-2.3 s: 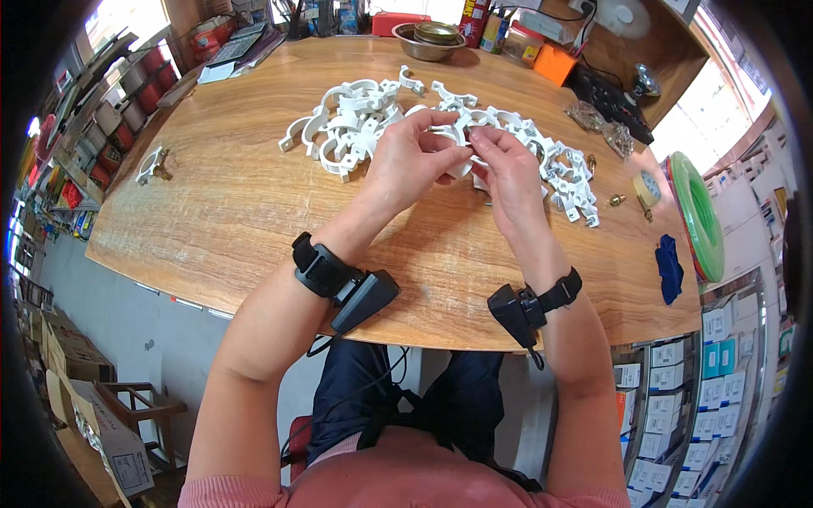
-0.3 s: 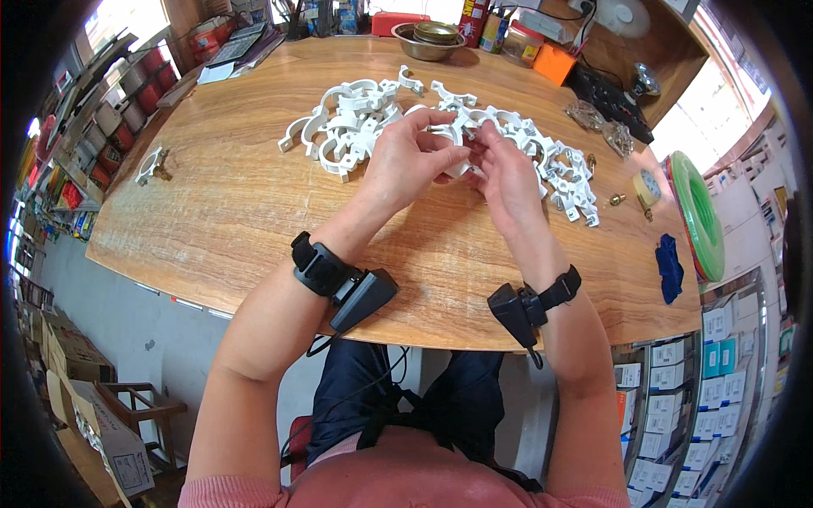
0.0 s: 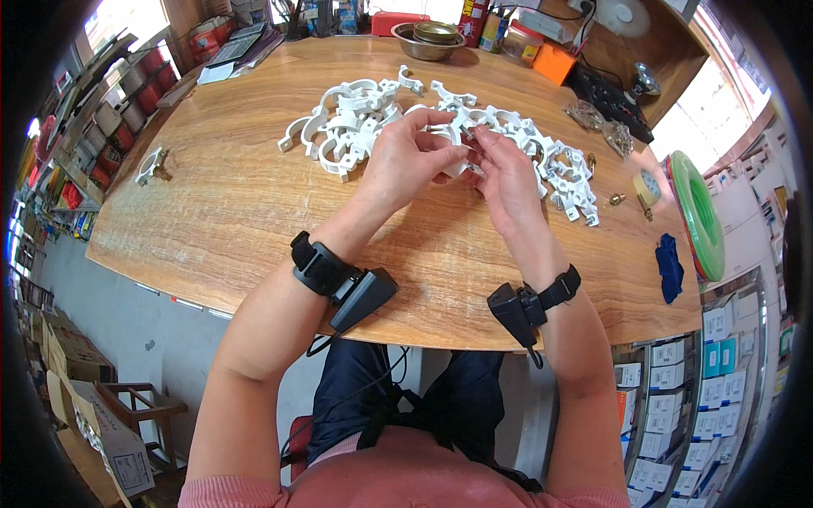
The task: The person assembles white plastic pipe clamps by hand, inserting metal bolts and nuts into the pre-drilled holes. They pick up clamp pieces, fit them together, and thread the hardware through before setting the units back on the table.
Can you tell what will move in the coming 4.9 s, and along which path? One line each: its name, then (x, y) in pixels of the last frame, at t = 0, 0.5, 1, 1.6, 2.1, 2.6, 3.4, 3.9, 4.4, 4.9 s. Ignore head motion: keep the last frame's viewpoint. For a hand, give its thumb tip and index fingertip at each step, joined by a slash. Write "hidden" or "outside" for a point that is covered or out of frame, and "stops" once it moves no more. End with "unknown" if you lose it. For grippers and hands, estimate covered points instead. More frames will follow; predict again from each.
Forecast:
white clamp half with socket: (455, 135) (453, 135) (451, 135) (451, 135) (451, 138) (430, 138) (418, 152) (439, 157) (424, 144) (427, 129)
metal bolt: hidden hidden hidden hidden hidden hidden (455, 143) (471, 145) (458, 181) (460, 182)
metal bolt: hidden hidden hidden hidden hidden hidden hidden (425, 189) (429, 178) (450, 159)
small metal nut: hidden hidden hidden hidden (460, 140) (459, 163) (456, 194) stops
left hand: (461, 149)/(451, 122) (461, 148)/(449, 122) (458, 151)/(448, 124) (459, 150)/(447, 124) (457, 153)/(448, 127) (430, 124)/(428, 110) (431, 114)/(441, 127) (456, 127)/(469, 125) (430, 108)/(439, 112) (417, 96)/(422, 90)
right hand: (487, 127)/(469, 133) (483, 129)/(467, 137) (479, 131)/(462, 138) (482, 130)/(468, 132) (468, 141)/(466, 138) (454, 178)/(451, 169) (474, 136)/(467, 132) (481, 130)/(472, 126) (470, 162)/(470, 158) (465, 134)/(448, 156)

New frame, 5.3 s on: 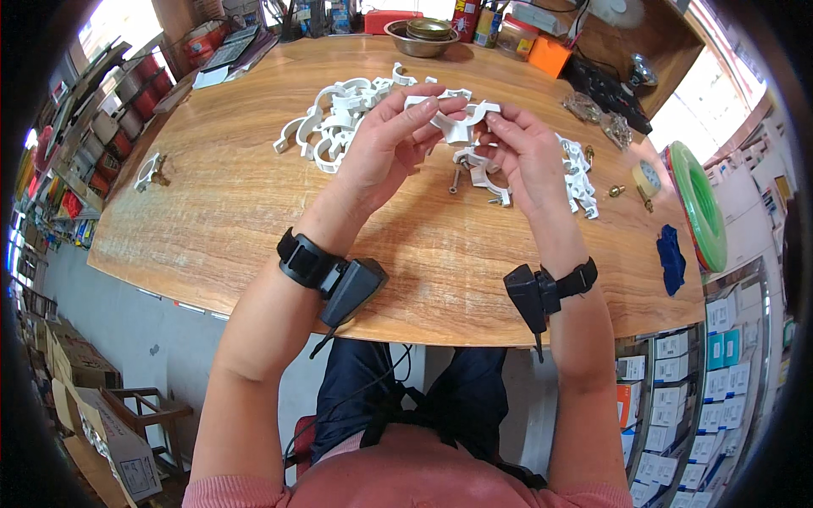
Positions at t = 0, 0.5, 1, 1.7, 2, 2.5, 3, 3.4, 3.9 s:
metal bolt: (453, 146) (463, 136) (473, 126) (468, 128) (466, 127) hidden hidden hidden hidden
left hand: (428, 100)/(444, 87) (469, 156)/(466, 109) (463, 148)/(457, 107) (459, 144)/(449, 113) stops
right hand: (494, 116)/(483, 109) (487, 123)/(483, 105) (484, 112)/(471, 124) (485, 117)/(474, 117) (497, 111)/(484, 110) (490, 113)/(478, 114) (491, 112)/(479, 106) (487, 116)/(475, 117) (471, 124)/(459, 128)

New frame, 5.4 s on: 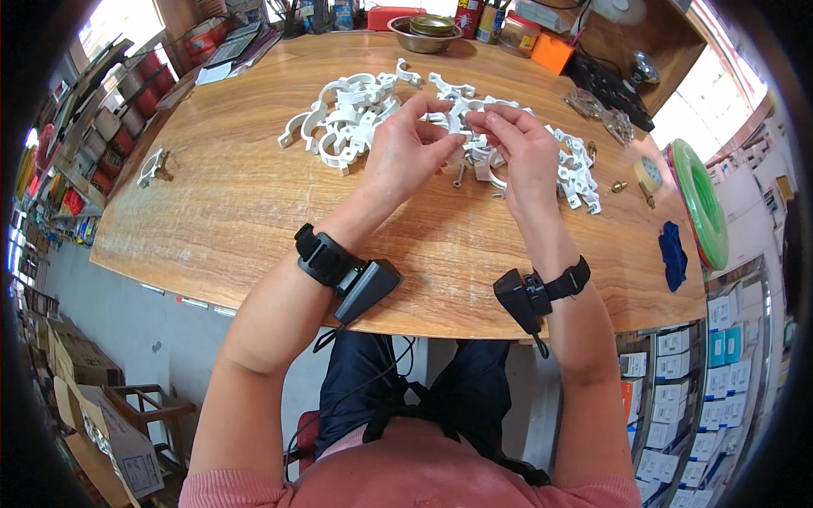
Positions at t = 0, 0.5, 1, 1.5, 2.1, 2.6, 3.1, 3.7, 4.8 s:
right hand: (491, 114)/(485, 107) (490, 111)/(468, 116) (504, 108)/(482, 114) (501, 106)/(475, 114) (502, 107)/(474, 115) (498, 109)/(475, 119) (477, 120)/(464, 126) (491, 110)/(468, 122) (479, 120)/(464, 129)

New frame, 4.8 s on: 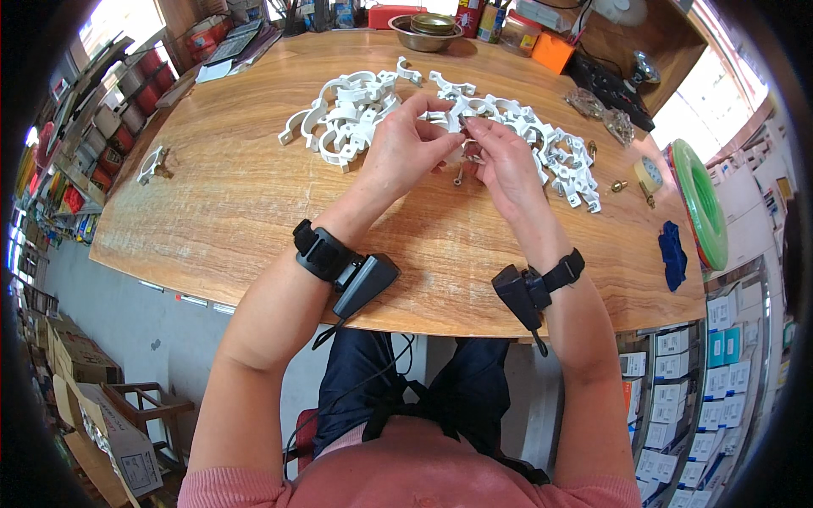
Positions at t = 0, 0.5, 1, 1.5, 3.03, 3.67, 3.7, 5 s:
white clamp half with socket: (453, 121) (452, 122) (450, 122) (432, 139) (430, 144) (428, 135) (424, 138) (387, 117)
metal bolt: hidden hidden hidden hidden (465, 130) (467, 122) (467, 122) (444, 185)
small metal nut: hidden hidden (463, 133) hidden (454, 173) stops
left hand: (457, 138)/(446, 111) (457, 138)/(445, 112) (454, 135)/(444, 111) (438, 115)/(442, 110) (435, 103)/(456, 120) (444, 105)/(452, 107) (443, 104)/(450, 105) (374, 67)/(393, 73)
right hand: (479, 118)/(463, 127) (481, 117)/(463, 130) (471, 127)/(471, 122) (458, 172)/(458, 166) (474, 124)/(467, 118) (476, 123)/(468, 123) (477, 124)/(469, 125) (463, 134)/(474, 131)

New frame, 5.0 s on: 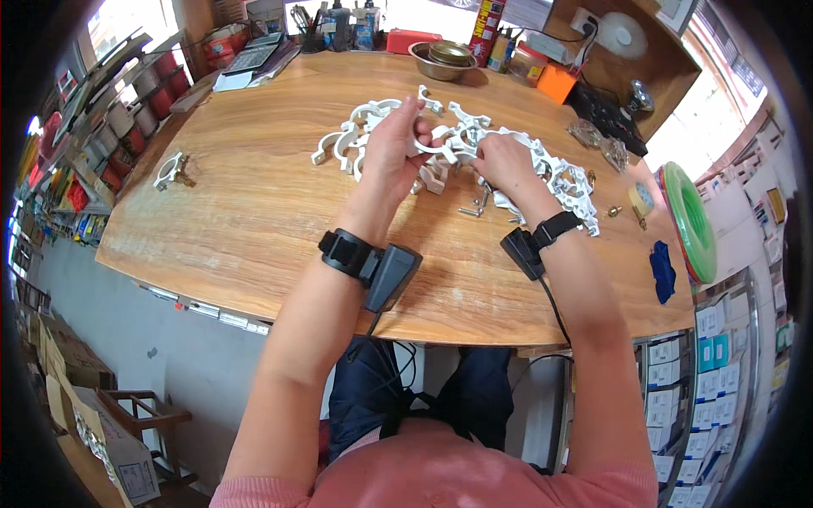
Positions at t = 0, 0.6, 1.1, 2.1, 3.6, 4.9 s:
white clamp half with socket: (419, 147) (449, 167) (456, 166) (455, 168) (466, 193) (478, 189)
white curved clamp half: (467, 152) (504, 119) (485, 131) (468, 135) (482, 161) (491, 152)
metal bolt: (469, 212) (469, 212) (469, 212) (469, 212) (509, 145) (503, 147)
left hand: (410, 99)/(425, 106) (452, 117)/(455, 126) (460, 124)/(468, 114) (453, 136)/(464, 114) (463, 154)/(477, 140) (487, 151)/(486, 137)
right hand: (477, 162)/(487, 160) (510, 142)/(522, 149) (491, 161)/(511, 169) (480, 173)/(492, 135) (493, 160)/(494, 142) (503, 143)/(494, 141)

